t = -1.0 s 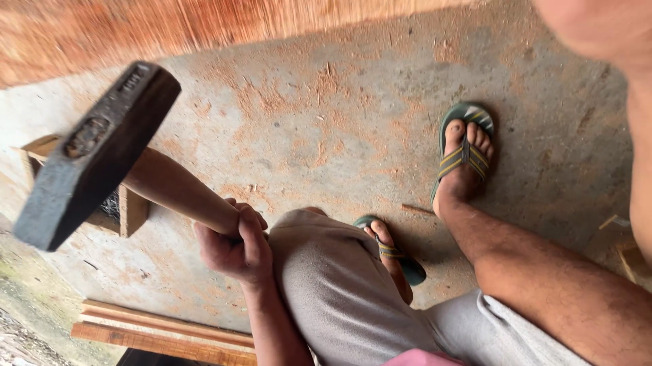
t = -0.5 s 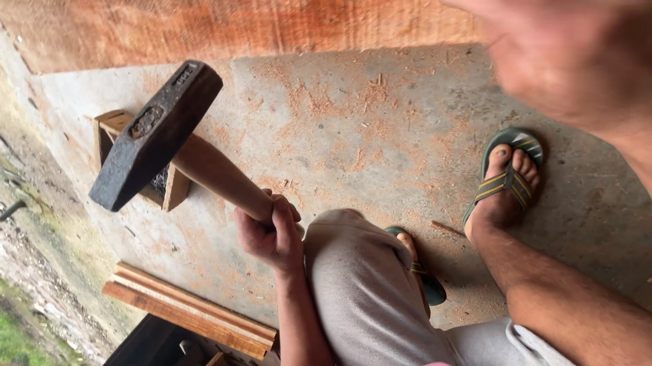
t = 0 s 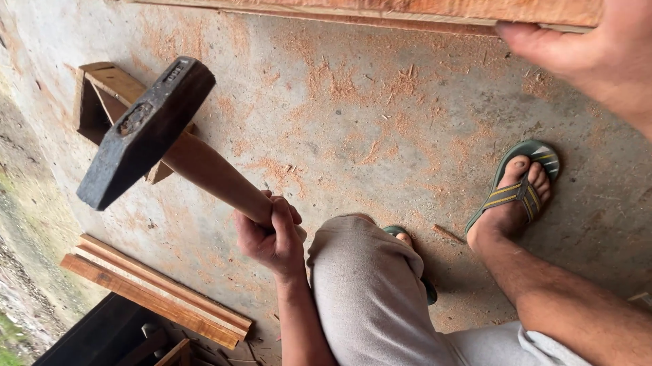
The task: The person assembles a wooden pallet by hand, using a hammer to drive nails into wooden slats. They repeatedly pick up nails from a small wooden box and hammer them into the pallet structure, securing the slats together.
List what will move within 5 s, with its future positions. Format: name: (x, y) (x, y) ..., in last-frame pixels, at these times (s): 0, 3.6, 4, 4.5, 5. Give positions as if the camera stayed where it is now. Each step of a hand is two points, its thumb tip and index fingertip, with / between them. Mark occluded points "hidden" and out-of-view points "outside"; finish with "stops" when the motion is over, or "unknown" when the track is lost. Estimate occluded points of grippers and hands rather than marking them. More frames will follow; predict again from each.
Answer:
hammer with wooden handle: (192, 161) (342, 104) (339, 142) (337, 141) (334, 147)
left hand: (275, 201)/(266, 199) (355, 126)/(362, 126) (353, 163)/(364, 167) (351, 164)/(360, 170) (348, 168)/(357, 173)
right hand: (510, 40)/(521, 16) outside outside outside (459, 1)/outside

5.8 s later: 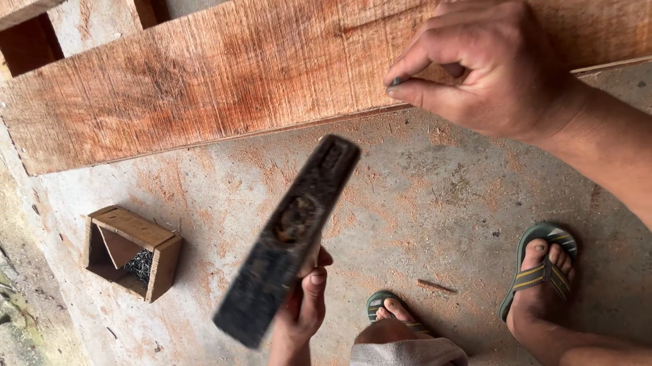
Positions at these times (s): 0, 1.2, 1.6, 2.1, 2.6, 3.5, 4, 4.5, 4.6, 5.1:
hammer with wooden handle: (304, 249) (284, 176) (251, 228) (284, 207) (302, 169) (343, 125) (263, 127) (73, 320) (104, 271) (323, 117)
steel nail: (394, 82) (382, 91) stops
left hand: (322, 265)/(321, 247) (277, 235)/(248, 200) (260, 236)/(235, 213) (281, 227)/(252, 186) (263, 232)/(250, 183) (301, 198)/(292, 149) (244, 198)/(238, 179) (221, 244)/(219, 212) (253, 216)/(256, 184) (291, 183)/(283, 187)
right hand: (394, 88)/(413, 84) (406, 117)/(391, 56) (395, 127)/(384, 15) (410, 113)/outside (403, 120)/outside (416, 128)/outside (424, 120)/outside (420, 121)/outside (424, 119)/outside (420, 111)/outside

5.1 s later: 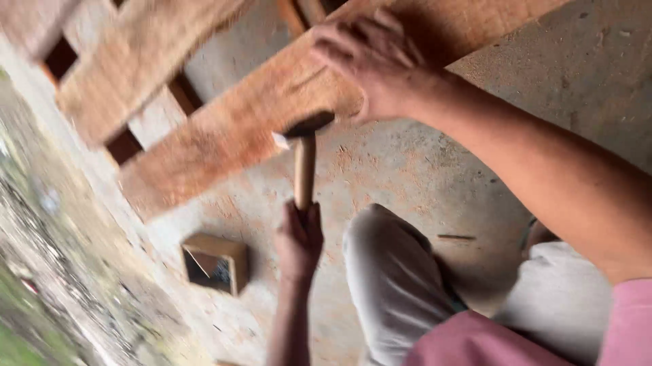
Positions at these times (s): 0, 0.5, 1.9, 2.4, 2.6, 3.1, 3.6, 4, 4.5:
hammer with wooden handle: (305, 171) (300, 195) (276, 165) (257, 223) (271, 219) (281, 189) (281, 193) (292, 187) (315, 211)
steel nail: hidden hidden hidden hidden hidden (320, 178) (319, 164) (336, 159) (264, 38)
left hand: (302, 219)/(298, 223) (303, 233)/(293, 231) (295, 210)/(289, 214) (284, 237)/(286, 239) (297, 232)/(299, 233) (327, 180)/(317, 180) (322, 182)/(319, 185) (324, 185)/(320, 188) (345, 205)/(344, 207)
right hand: (363, 141)/(310, 59) (354, 146)/(313, 65) (332, 115)/(284, 35) unknown

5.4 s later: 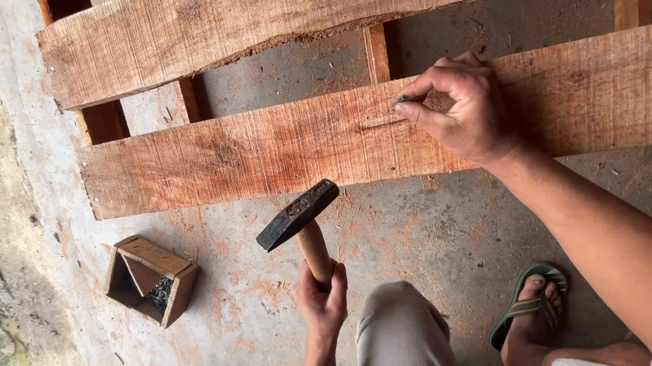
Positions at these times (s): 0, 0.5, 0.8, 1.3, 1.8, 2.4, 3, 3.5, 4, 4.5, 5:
hammer with wooden handle: (312, 244) (340, 196) (349, 181) (347, 173) (336, 148) (294, 206) (290, 154) (107, 305) (150, 331) (297, 192) (241, 327)
left hand: (339, 264)/(334, 265) (332, 240)/(312, 209) (331, 229)/(316, 193) (324, 218)/(311, 183) (324, 222)/(306, 181) (316, 236)/(307, 216) (305, 231)/(302, 225) (280, 251)/(280, 254) (312, 221)/(306, 223) (324, 223)/(302, 220) (314, 274)/(304, 267)
right hand: (399, 103)/(409, 105) (402, 114)/(410, 115) (401, 120)/(411, 121) (398, 122)/(414, 118) (466, 66)/(438, 57) (465, 63)/(440, 51) (455, 68)/(436, 51) (452, 72)/(435, 52) (452, 70)/(435, 49) (440, 80)/(426, 49) (388, 109)/(387, 102)

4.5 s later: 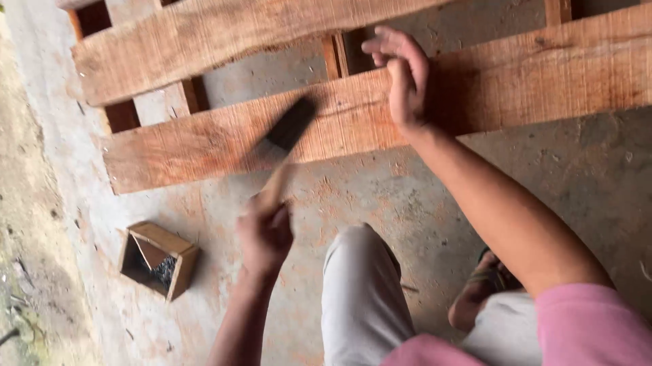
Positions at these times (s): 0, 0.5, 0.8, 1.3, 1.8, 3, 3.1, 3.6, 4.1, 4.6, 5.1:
hammer with wooden handle: (277, 178) (236, 287) (321, 194) (275, 247) (243, 278) (159, 331) (160, 330) (161, 325) (166, 324) (166, 316) (167, 324)
steel nail: hidden hidden hidden hidden hidden hidden hidden hidden (161, 271) (135, 273) (124, 282)
left hand: (301, 202)/(285, 201) (290, 245)/(285, 240) (317, 230)/(307, 236) (300, 273)/(306, 284) (267, 293)/(277, 300) (160, 326)/(167, 328) (161, 325)/(168, 327) (162, 321)/(169, 323) (169, 319)/(174, 323) (171, 313)/(175, 316) (174, 321)/(180, 323)
right hand: (397, 64)/(382, 37) (360, 90)/(360, 82) (357, 86)/(356, 86) (358, 96)/(362, 100) (365, 127)/(365, 125) (174, 270)/(166, 259) (174, 273)/(167, 261) (180, 275)/(181, 264) (161, 268)/(162, 266) (137, 274)/(133, 273) (117, 293)/(118, 291)

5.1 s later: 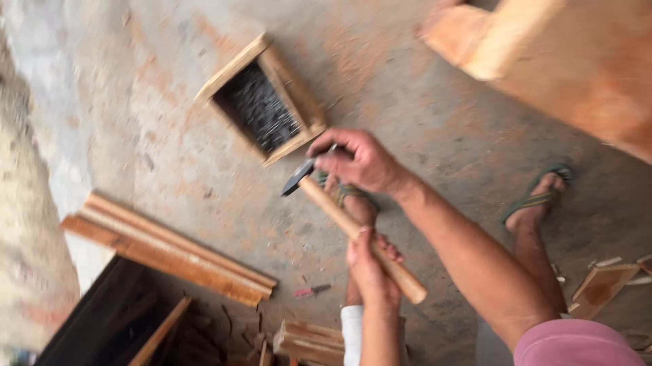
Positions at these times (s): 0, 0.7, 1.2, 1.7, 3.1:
hammer with wooden handle: (344, 222) (485, 278) (636, 264) (645, 262) outside
steel nail: (332, 149) outside outside outside outside
left hand: (366, 231)/(367, 233) (510, 295)/(509, 303) outside/(649, 307) outside outside
right hand: (321, 164)/(314, 156) outside outside outside outside

